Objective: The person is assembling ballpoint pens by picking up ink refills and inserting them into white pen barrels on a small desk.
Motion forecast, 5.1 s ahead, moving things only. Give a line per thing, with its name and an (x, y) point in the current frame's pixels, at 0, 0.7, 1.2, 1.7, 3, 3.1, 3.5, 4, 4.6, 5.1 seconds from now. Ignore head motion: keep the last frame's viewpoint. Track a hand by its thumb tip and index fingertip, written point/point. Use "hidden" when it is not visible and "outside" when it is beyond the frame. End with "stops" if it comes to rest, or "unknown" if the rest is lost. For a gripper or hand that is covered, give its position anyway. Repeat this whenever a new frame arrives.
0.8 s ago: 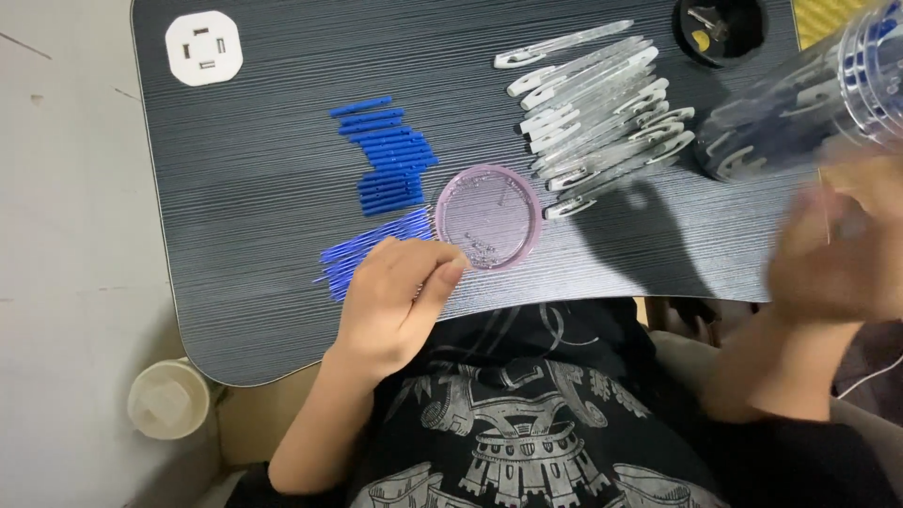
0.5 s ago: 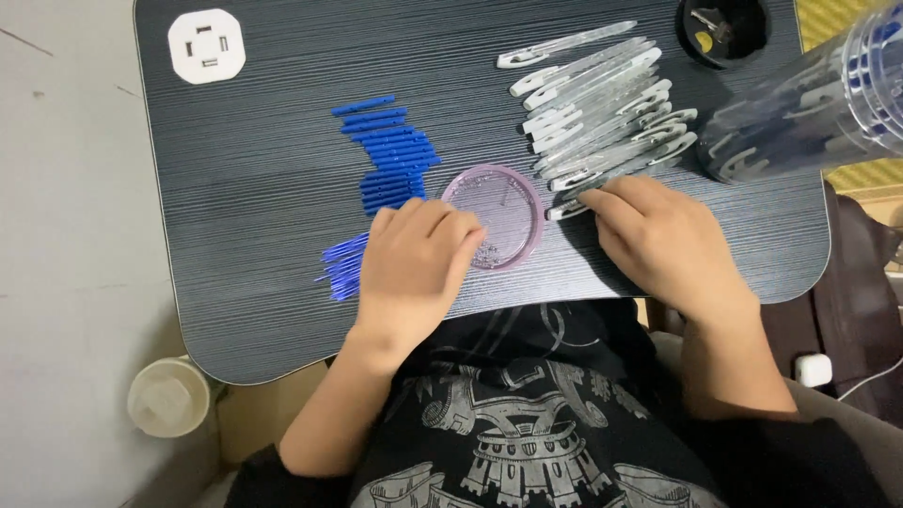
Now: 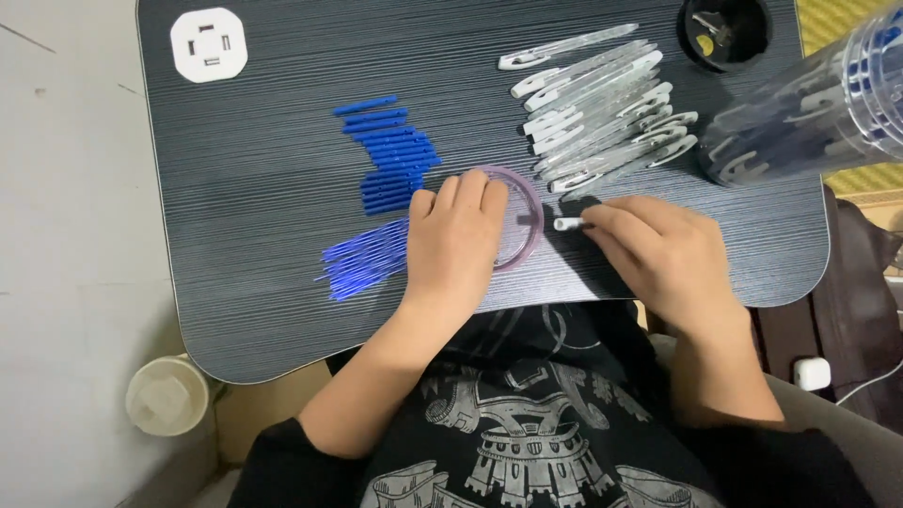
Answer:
white translucent pen barrel: (604, 222) (616, 211) (572, 234) (598, 238) (691, 223) (696, 222) (658, 230) (624, 222) (587, 248) (658, 217)
thin blue ink refill: hidden hidden hidden hidden hidden hidden (413, 232) (486, 260) (533, 272) hidden
left hand: (482, 212)/(492, 195) (524, 260)/(520, 261) (514, 260)/(515, 256) (469, 249)/(460, 239) (381, 245)/(367, 241) (377, 243)/(363, 240) (392, 249)/(384, 241) (462, 266)/(458, 265) (519, 307)/(503, 244) (376, 210)/(368, 186)
right hand: (597, 228)/(592, 212) (583, 229)/(570, 218) (562, 241)/(548, 242) (580, 246)/(594, 235) (681, 226)/(718, 215) (686, 224)/(723, 216) (645, 229)/(659, 214) (596, 221)/(578, 223) (571, 250)/(560, 244) (641, 232)/(655, 209)

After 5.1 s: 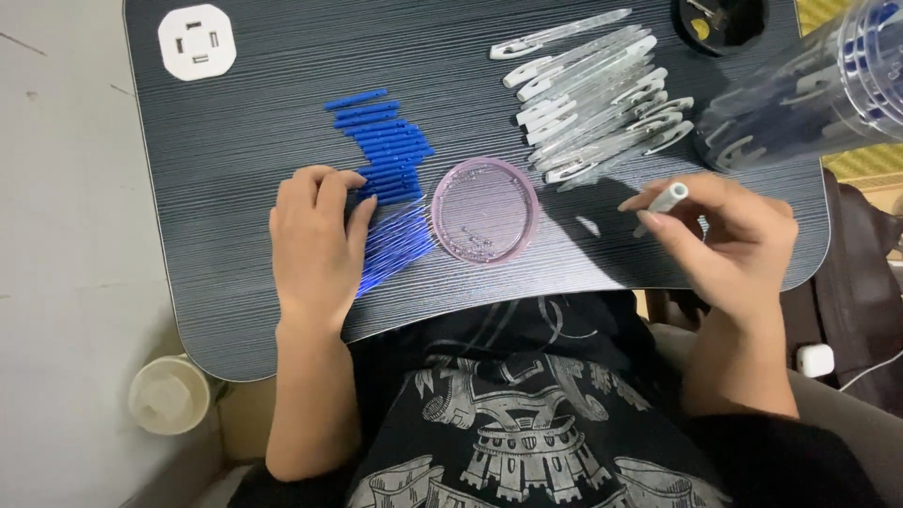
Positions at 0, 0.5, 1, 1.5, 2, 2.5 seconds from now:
white translucent pen barrel: (659, 209) (658, 207) (651, 196) (563, 229) (562, 227) (564, 241)
blue plastic pen plunger: hidden (381, 205) (439, 215) (522, 230) (520, 232) (519, 245)
left hand: (369, 206)/(361, 182) (385, 217)/(369, 208) (416, 233)/(400, 217) (482, 254)/(512, 223) (487, 253)/(509, 224) (496, 256)/(506, 232)
right hand: (642, 223)/(656, 200) (642, 221)/(654, 196) (635, 214)/(644, 182) (568, 246)/(537, 213) (556, 230)/(526, 207) (555, 248)/(531, 229)

